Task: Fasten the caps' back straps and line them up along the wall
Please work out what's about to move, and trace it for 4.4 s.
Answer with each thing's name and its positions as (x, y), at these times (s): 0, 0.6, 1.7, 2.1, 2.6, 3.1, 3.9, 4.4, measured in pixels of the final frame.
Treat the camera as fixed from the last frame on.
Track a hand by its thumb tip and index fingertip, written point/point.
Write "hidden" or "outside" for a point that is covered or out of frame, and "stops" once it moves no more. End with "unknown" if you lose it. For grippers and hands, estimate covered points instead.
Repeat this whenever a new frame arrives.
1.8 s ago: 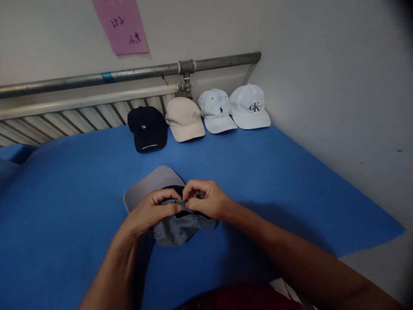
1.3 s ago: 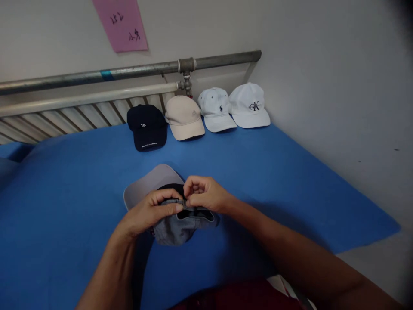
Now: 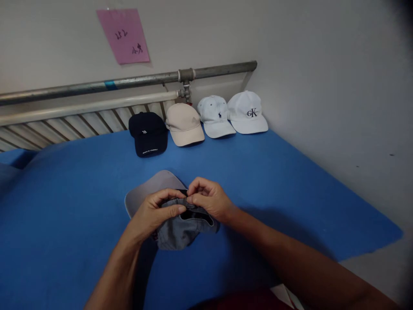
left hand: (185, 206)/(185, 197) (187, 205)/(189, 198) (177, 203)/(176, 202) (179, 205)/(173, 209) (181, 208)/(180, 210) (179, 214)/(180, 217) (180, 210)/(184, 209) (169, 208)/(171, 208)
right hand: (188, 199)/(190, 195) (189, 200)/(191, 197) (185, 210)/(177, 202) (186, 209)/(178, 205) (188, 212)/(177, 208) (194, 205)/(192, 200) (184, 205)/(186, 203) (193, 200)/(193, 201)

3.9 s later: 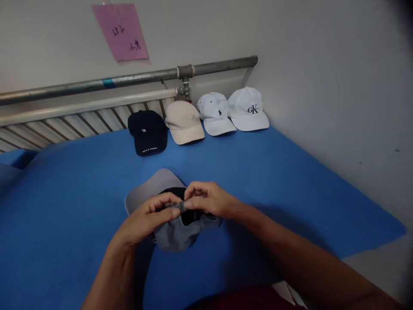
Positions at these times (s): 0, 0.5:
left hand: (180, 209)/(184, 207) (169, 207)/(171, 207)
right hand: (184, 204)/(187, 201) (193, 199)/(193, 199)

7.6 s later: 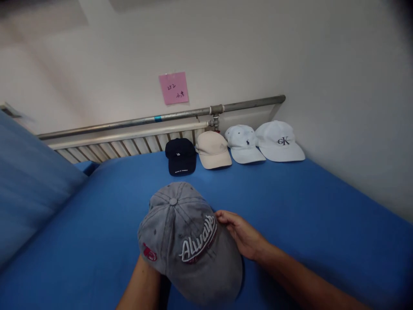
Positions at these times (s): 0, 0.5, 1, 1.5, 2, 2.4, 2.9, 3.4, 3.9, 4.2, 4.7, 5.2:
gray embroidered baseball cap: (189, 242) (195, 240) (206, 218) (207, 211) (210, 209) (197, 211) (129, 181) (147, 149) (151, 162) stops
right hand: (219, 220)/(217, 219) (220, 216)/(218, 214) (230, 204)/(230, 202) (232, 200)/(234, 199) (231, 198)/(229, 194) (224, 204)/(220, 203) (167, 234)/(162, 231) (162, 246)/(157, 246) (164, 247)/(154, 249) stops

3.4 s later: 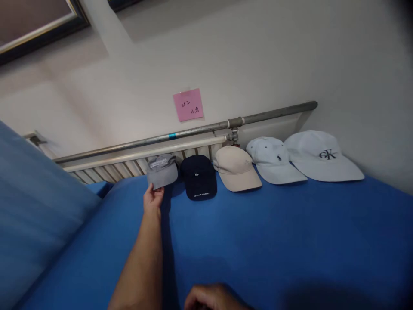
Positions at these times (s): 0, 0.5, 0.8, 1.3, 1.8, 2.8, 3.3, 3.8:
gray embroidered baseball cap: (162, 171) (166, 185) stops
left hand: (151, 184)/(151, 178) (152, 194)/(155, 193) (156, 195)/(157, 193) unknown
right hand: outside outside outside outside outside (204, 297)/(194, 301) (285, 235)/(276, 228) (292, 218)/(284, 202)

